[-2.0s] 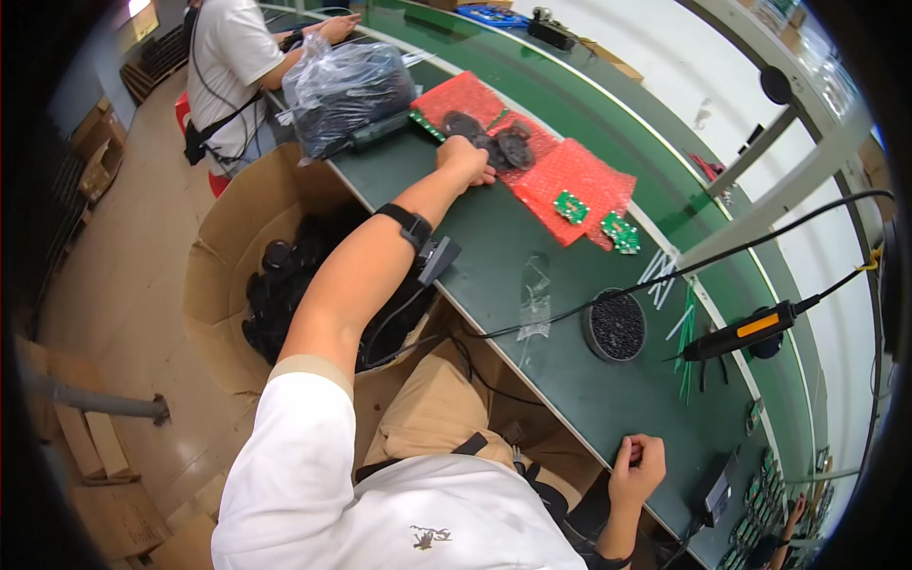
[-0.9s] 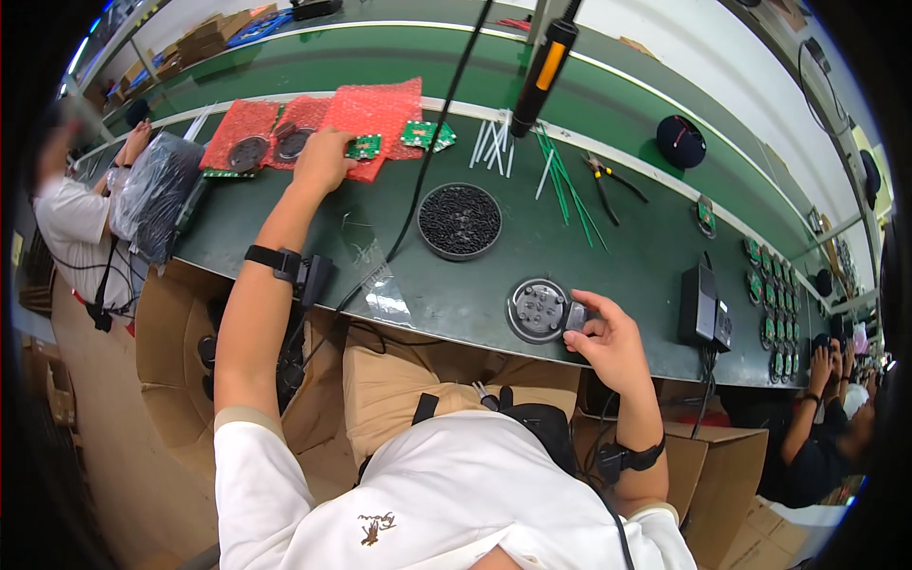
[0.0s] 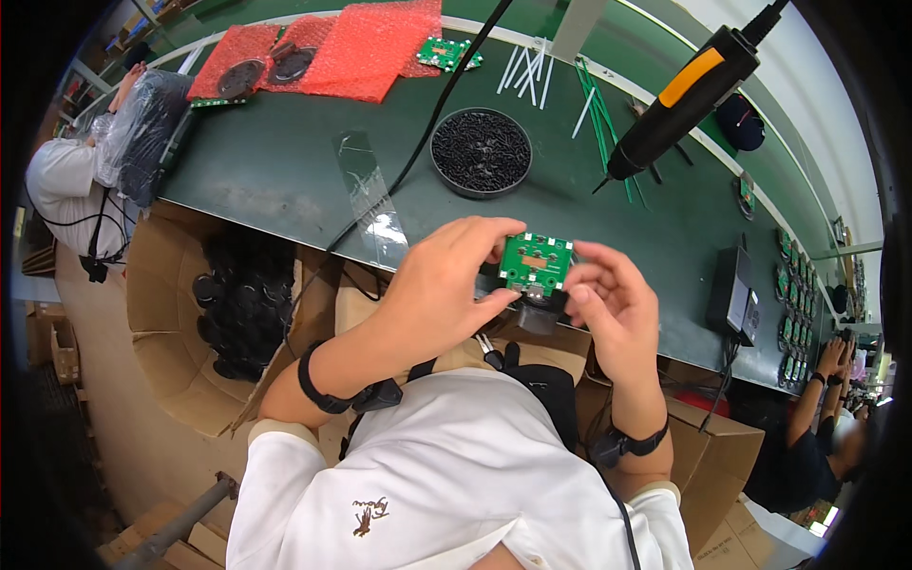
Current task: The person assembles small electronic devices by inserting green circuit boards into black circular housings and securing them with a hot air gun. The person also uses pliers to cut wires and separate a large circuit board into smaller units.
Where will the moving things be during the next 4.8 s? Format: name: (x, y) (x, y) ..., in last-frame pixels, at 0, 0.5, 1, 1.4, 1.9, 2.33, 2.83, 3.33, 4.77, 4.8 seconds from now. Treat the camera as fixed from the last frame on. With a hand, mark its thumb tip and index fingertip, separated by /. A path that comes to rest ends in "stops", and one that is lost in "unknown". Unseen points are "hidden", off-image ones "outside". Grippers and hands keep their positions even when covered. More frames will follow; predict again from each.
black round housing: (539, 304) (539, 304) (539, 304) (539, 278) (562, 275) (566, 277) (563, 276) (551, 270) (542, 273) (542, 273)
small green circuit board: (536, 264) (549, 267) (560, 275) (545, 285) hidden hidden hidden (548, 267) stops
black and orange electric screwdriver: (684, 100) (684, 100) (684, 100) (684, 100) (684, 100) (684, 100) (684, 100) (684, 100) (700, 146) (706, 155)
left hand: (508, 293)/(521, 227) (558, 305)/(558, 236) (527, 337)/(540, 238) (514, 335)/(541, 281) (548, 295)/(553, 258) (548, 293)/(552, 257) (549, 295)/(552, 261) (524, 304)/(545, 275) (484, 143)/(475, 136) (484, 140)/(474, 132)
right hand: (572, 286)/(575, 250) (564, 292)/(566, 257) (584, 265)/(580, 247) (570, 293)/(576, 266) (569, 288)/(574, 259) (569, 287)/(574, 263) (567, 286)/(572, 267) (575, 303)/(561, 280) (646, 146)/(636, 96) (657, 155)/(644, 105)

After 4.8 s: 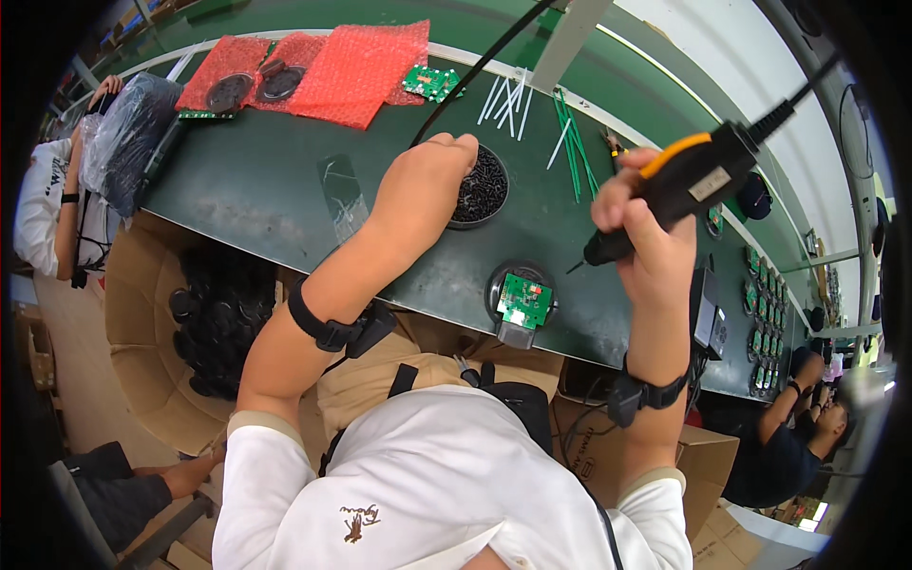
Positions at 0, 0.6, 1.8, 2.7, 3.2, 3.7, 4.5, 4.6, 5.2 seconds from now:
black round housing: (520, 301) (526, 299) (525, 303) (525, 298) (523, 301) (539, 304) (737, 349) (750, 346) hidden
black and orange electric screwdriver: (675, 190) (686, 221) (651, 229) (629, 229) (629, 229) (599, 10) stops
left hand: (466, 170)/(457, 162) (511, 286)/(517, 276) (516, 299)/(531, 269) (518, 302)/(526, 267) (516, 300)/(523, 266) (517, 342)/(529, 273) (485, 293)/(490, 280) (499, 297)/(505, 287) (233, 103)/(230, 85)
right hand: (630, 196)/(621, 145) (660, 210)/(638, 178) (604, 201)/(605, 180) (559, 226)/(587, 211) (553, 221)/(578, 198) (563, 277)/(587, 236) (733, 331)/(735, 341) (761, 335)/(772, 338) (488, 140)/(486, 118)

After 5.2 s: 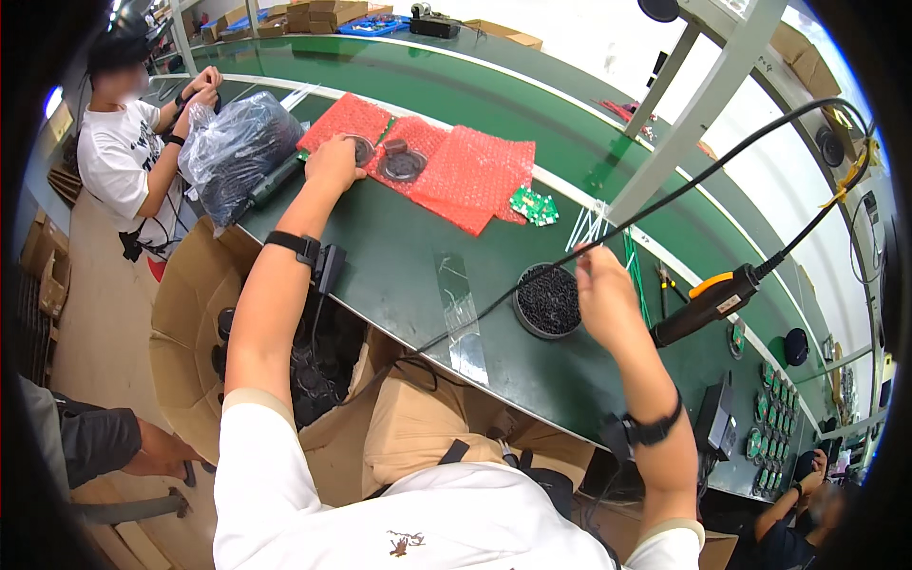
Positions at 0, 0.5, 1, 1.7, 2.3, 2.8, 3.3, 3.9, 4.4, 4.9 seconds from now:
black round housing: (356, 150) (343, 143) (585, 384) (590, 399) (588, 402) (599, 403) (598, 404) (596, 403) (583, 406) (572, 407)
small green circuit board: (529, 204) (548, 190) (637, 400) (598, 392) (594, 388) hidden hidden hidden (587, 398) (574, 409)
left hand: (353, 162)/(354, 144) (358, 166)/(341, 153) (571, 436)/(572, 415) (566, 426)/(592, 360) (572, 415)/(590, 385) (594, 411)/(603, 387) (594, 411)/(606, 389) (595, 414)/(613, 388) (572, 419)/(589, 398) (554, 454)/(570, 415)
right hand: (578, 270)/(580, 251) (540, 203)/(555, 188) (641, 403)/(651, 392) (614, 395)/(612, 382) (596, 423)/(604, 396) (604, 411)/(610, 390) (605, 413)/(611, 393) (599, 413)/(607, 394) (601, 416)/(599, 400) (583, 412)/(589, 394)

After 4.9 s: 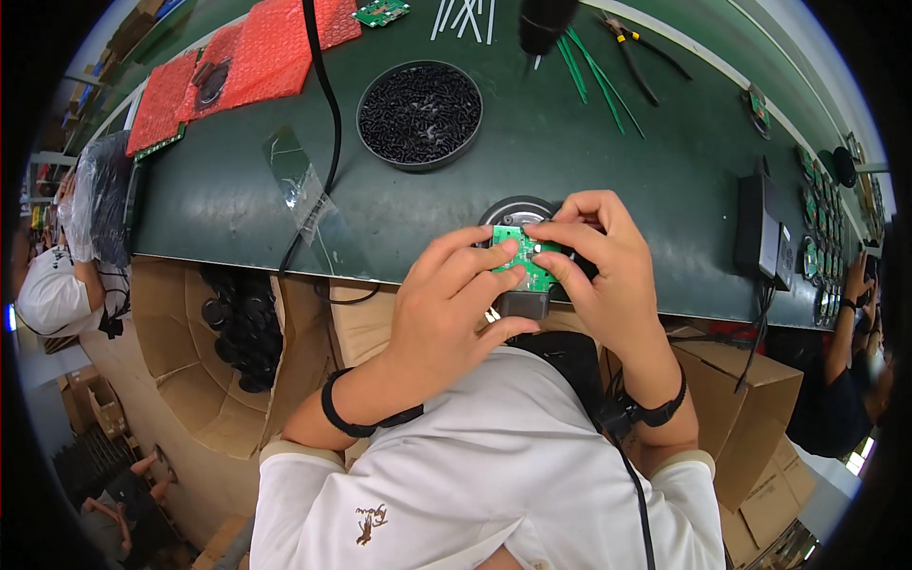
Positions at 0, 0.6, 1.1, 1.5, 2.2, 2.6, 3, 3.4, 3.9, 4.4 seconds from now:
black and orange electric screwdriver: (546, 20) (546, 20) outside (649, 24) (721, 132) (697, 149) (690, 148) (677, 143) (682, 182) (713, 51)
left hand: (522, 331)/(518, 272) (525, 326)/(522, 273) (438, 114)/(430, 107) (441, 148)/(434, 135) (509, 248)/(513, 224) (514, 249)/(512, 224) (520, 256)/(519, 218) (520, 258)/(518, 219) (517, 260)/(516, 215) (523, 282)/(529, 214)
right hand: (544, 258)/(539, 229) (549, 258)/(547, 227) outside (548, 58)/outside (571, 117)/(590, 36) (539, 146)/(571, 73) (524, 141)/(562, 81) (508, 154)/(549, 98) (534, 165)/(574, 135) (613, 42)/outside

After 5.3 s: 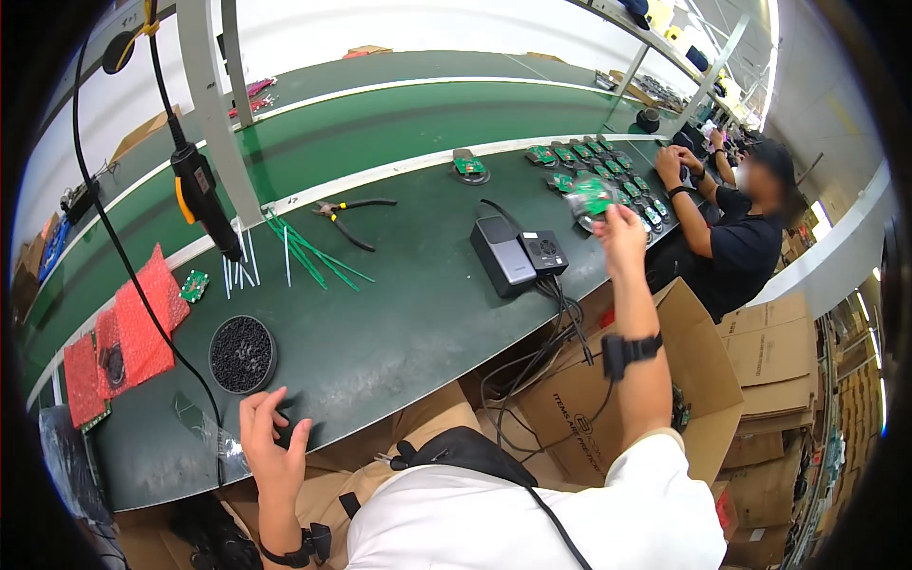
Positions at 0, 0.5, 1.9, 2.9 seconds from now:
black round housing: (593, 204) (642, 240) hidden hidden
small green circuit board: (591, 198) (638, 236) hidden hidden
small green circuit board: (194, 286) (194, 286) (194, 286) (191, 268)
left hand: (304, 426)/(285, 394) (313, 414)/(303, 399) (100, 410)/(97, 407) (100, 388)/(87, 367)
right hand: (610, 205)/(612, 204) (650, 239)/(647, 242) (371, 379)/(365, 381) (193, 267)/(198, 264)

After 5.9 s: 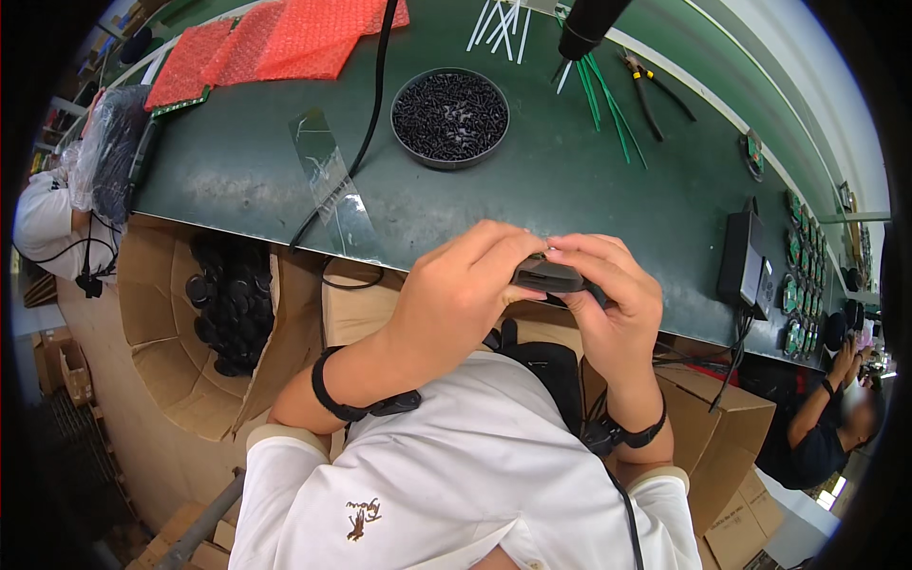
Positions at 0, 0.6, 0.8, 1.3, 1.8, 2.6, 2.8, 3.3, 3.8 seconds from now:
black round housing: (549, 276) (548, 277) (547, 277) (548, 275) (548, 276) (545, 284) (542, 284) (530, 248) (528, 250)
left hand: (535, 291)/(537, 247) (533, 286)/(530, 249) (531, 287)/(536, 250) (533, 293)/(543, 243) (534, 292)/(545, 247) (533, 297)/(540, 255) (531, 298)/(539, 256) (515, 312)/(534, 262) (513, 310)/(531, 267)
right hand: (565, 282)/(553, 253) (562, 281)/(553, 253) (559, 283)/(553, 255) (551, 289)/(556, 260) (551, 294)/(557, 261) (547, 295)/(552, 263) (547, 295)/(552, 263) (566, 290)/(555, 256) (546, 271)/(556, 234)

